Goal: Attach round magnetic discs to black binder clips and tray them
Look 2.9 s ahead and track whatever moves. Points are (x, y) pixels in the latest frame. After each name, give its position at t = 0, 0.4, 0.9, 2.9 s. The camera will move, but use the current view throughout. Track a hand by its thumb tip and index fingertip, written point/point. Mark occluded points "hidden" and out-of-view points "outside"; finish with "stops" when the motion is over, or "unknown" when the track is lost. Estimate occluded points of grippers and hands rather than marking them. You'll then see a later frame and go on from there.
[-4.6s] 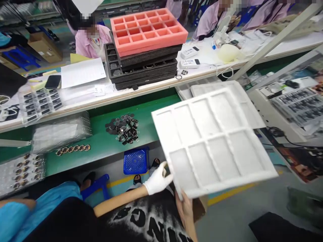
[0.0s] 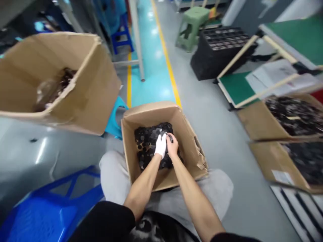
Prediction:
handful of black magnetic discs: (168, 138) (164, 139) (162, 134) hidden
right hand: (165, 135)/(167, 133) (163, 138)/(165, 135) (163, 136)/(164, 131) outside

